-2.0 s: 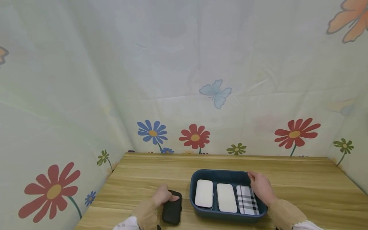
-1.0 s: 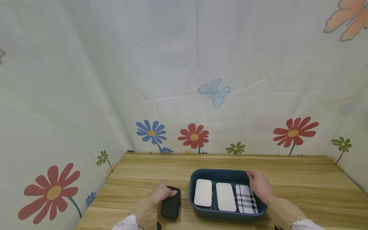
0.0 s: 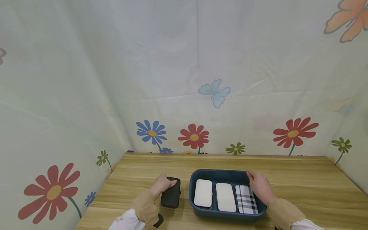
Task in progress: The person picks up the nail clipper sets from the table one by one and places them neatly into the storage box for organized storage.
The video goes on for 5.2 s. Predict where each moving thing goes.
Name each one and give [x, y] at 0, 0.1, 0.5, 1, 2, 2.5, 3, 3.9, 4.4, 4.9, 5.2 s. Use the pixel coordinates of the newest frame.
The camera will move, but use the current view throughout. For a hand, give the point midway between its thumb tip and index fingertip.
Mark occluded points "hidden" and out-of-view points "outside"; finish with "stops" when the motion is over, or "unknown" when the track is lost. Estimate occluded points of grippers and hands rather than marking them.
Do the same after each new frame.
black nail clipper case: [171, 193] [171, 193] [171, 192] [171, 190] [177, 187] [178, 188] [179, 188] [181, 187] [185, 186] [188, 185] [189, 184]

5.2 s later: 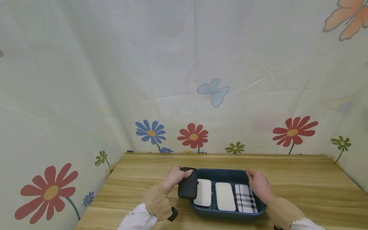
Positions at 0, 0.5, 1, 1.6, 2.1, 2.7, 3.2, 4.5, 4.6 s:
black nail clipper case: [188, 183] [192, 183] [194, 182] [198, 181] [199, 179] [202, 180] [206, 181] [213, 183] [213, 184]
left hand: [192, 171] [195, 170] [197, 170] [200, 169] [202, 168] [205, 168] [206, 168] [215, 171] [216, 172]

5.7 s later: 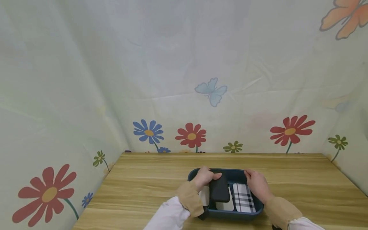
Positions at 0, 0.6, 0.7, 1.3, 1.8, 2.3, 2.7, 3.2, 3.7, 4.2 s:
black nail clipper case: [219, 187] [223, 190] [224, 190] [225, 193] stops

